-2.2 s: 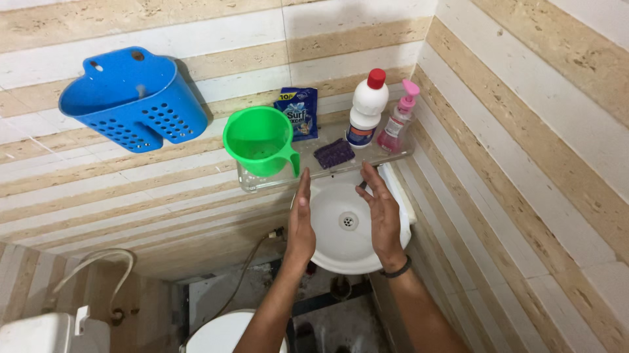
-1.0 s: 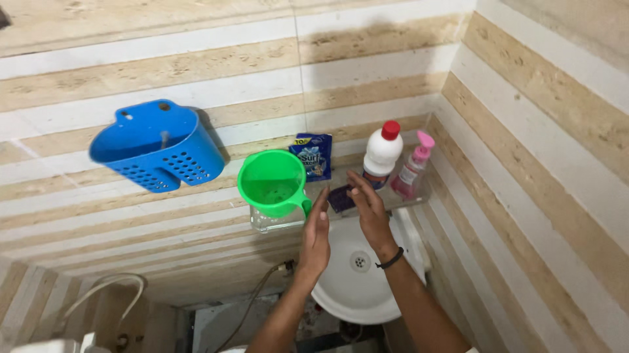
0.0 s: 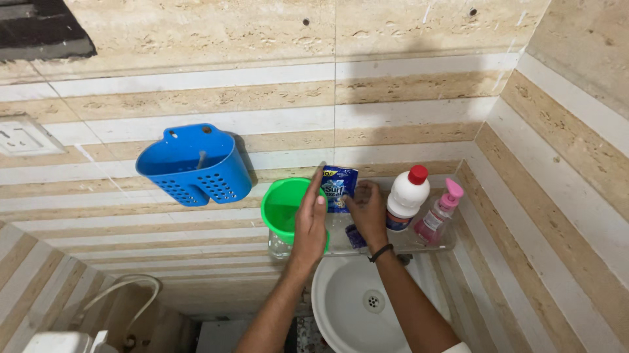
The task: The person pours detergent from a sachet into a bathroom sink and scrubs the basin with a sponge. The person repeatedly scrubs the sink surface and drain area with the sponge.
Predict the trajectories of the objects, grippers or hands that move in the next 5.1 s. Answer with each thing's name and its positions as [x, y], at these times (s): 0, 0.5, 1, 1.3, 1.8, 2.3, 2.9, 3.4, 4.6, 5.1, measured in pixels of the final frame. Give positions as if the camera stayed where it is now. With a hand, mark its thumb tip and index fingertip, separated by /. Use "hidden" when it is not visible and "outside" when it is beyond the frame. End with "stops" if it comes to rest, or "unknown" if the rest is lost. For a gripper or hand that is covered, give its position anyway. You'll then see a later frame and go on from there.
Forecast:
blue Surf Excel detergent sachet: [338, 188] [344, 187] [350, 193] [362, 201] [390, 240] [395, 282] [367, 287] [358, 283] [338, 271] [328, 270]
left hand: [321, 196]/[320, 171] [318, 194]/[318, 171] [322, 203]/[320, 178] [329, 217]/[328, 190] [368, 265]/[359, 231] [370, 284]/[368, 260] [349, 283]/[350, 280] [341, 289]/[340, 278] [311, 273]/[313, 263] [308, 270]/[308, 259]
right hand: [343, 198]/[360, 183] [349, 197]/[355, 193] [357, 204]/[358, 202] [369, 215]/[371, 211] [399, 252]/[401, 246] [405, 296]/[409, 288] [372, 303]/[381, 293] [362, 300]/[367, 295] [347, 277]/[354, 277] [341, 278]/[341, 270]

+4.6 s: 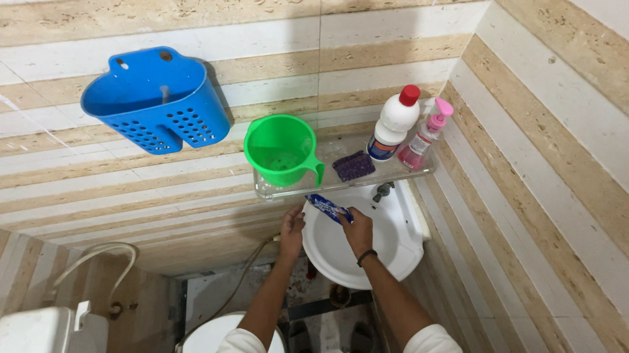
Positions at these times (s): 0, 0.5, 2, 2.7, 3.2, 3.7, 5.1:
blue Surf Excel detergent sachet: [329, 209] [320, 209] [315, 209] [314, 206] [315, 206] [314, 209] [334, 244]
left hand: [300, 216]/[300, 207] [296, 214]/[295, 204] [302, 211]/[299, 208] [300, 212]/[298, 208] [302, 215]/[301, 211] [301, 216]/[301, 214] [323, 250]/[321, 245]
right hand: [338, 213]/[345, 212] [334, 214]/[332, 207] [324, 212]/[324, 205] [323, 212]/[327, 205] [323, 212]/[324, 212] [316, 217]/[321, 217] [335, 256]/[340, 251]

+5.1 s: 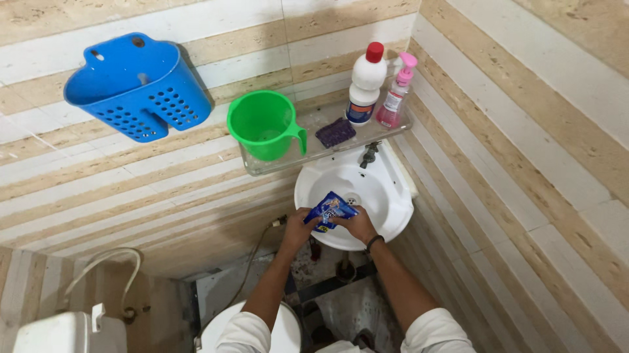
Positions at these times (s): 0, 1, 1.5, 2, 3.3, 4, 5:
blue Surf Excel detergent sachet: [329, 211] [404, 230] [437, 219] [436, 205] [427, 164] [419, 163] [433, 169]
left hand: [320, 218]/[317, 214] [372, 228]/[365, 223] [397, 216]/[393, 212] [400, 206]/[394, 202] [394, 177]/[392, 171] [375, 171]/[381, 165] [380, 179]/[378, 165]
right hand: [331, 221]/[335, 217] [388, 232]/[389, 228] [419, 222]/[424, 214] [421, 209]/[428, 211] [415, 186]/[418, 182] [411, 195]/[412, 175] [412, 181]/[430, 162]

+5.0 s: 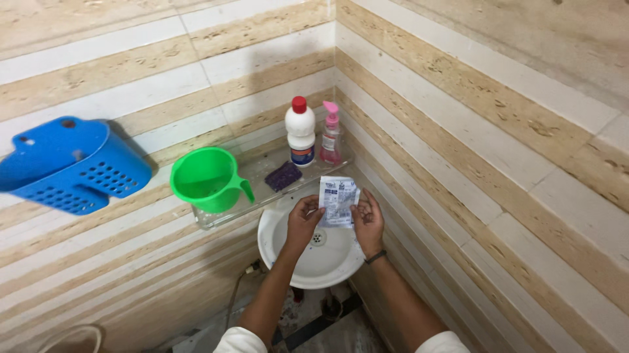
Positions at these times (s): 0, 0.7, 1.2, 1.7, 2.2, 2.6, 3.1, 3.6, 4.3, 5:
blue Surf Excel detergent sachet: [338, 201] [283, 165] [259, 156] [246, 150] [252, 161] stops
purple scrub sponge: [283, 176] [283, 176] [283, 176] [283, 176] [283, 176] [284, 174] [290, 181] [304, 183] [324, 211] [329, 221]
left hand: [323, 211]/[320, 198] [269, 189]/[252, 170] [261, 183]/[242, 161] [263, 177]/[245, 158] [258, 177]/[249, 159] [257, 180]/[256, 161] [276, 188]/[270, 167] [282, 194]/[280, 172] [318, 209]/[311, 189] [314, 195]/[310, 191]
right hand: [352, 209]/[365, 189] [299, 172]/[303, 156] [278, 159]/[278, 152] [267, 151]/[264, 140] [269, 176]/[268, 157] [273, 189]/[270, 181] [294, 168]/[292, 167] [310, 168]/[306, 165] [339, 188]/[333, 185] [327, 220]/[330, 213]

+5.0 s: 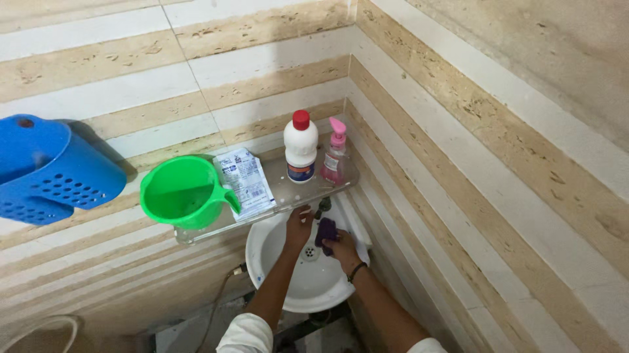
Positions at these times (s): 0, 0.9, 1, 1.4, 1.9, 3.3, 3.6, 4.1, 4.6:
purple scrub sponge: [326, 234] [325, 225] [326, 226] [325, 230] [324, 229] [326, 225] [326, 225] [325, 227] [339, 222]
left hand: [313, 210]/[309, 203] [327, 195]/[328, 192] [327, 194]/[328, 193] [326, 196]/[324, 197] [329, 197]/[328, 195] [325, 197]/[331, 189] [324, 197]/[331, 189] [319, 200]/[323, 192] [304, 219]/[303, 209]
right hand: [323, 239]/[327, 229] [328, 217]/[325, 211] [330, 222]/[325, 216] [326, 227]/[323, 220] [333, 221]/[324, 219] [331, 219]/[325, 213] [331, 220]/[326, 214] [331, 219]/[324, 216] [338, 221]/[340, 217]

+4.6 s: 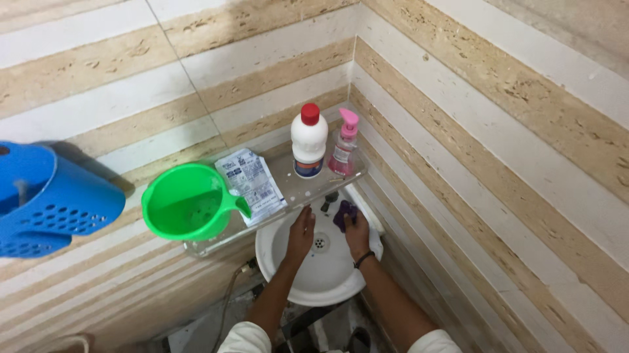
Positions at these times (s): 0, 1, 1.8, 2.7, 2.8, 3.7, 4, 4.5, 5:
purple scrub sponge: [345, 215] [347, 234] [352, 235] [337, 215] [335, 214] [335, 258] [320, 260] [323, 256] [319, 268]
left hand: [312, 216]/[308, 205] [317, 250]/[316, 236] [311, 253]/[311, 238] [310, 254]/[311, 239] [309, 253]/[309, 238] [305, 250]/[306, 237] [305, 252]/[306, 237] [288, 252]/[288, 237] [284, 255]/[284, 239]
right hand: [345, 214]/[346, 209] [353, 241]/[344, 227] [355, 245]/[348, 230] [345, 225]/[339, 209] [343, 224]/[337, 209] [338, 258]/[339, 258] [320, 257]/[317, 260] [327, 256]/[326, 257] [320, 268]/[323, 266]

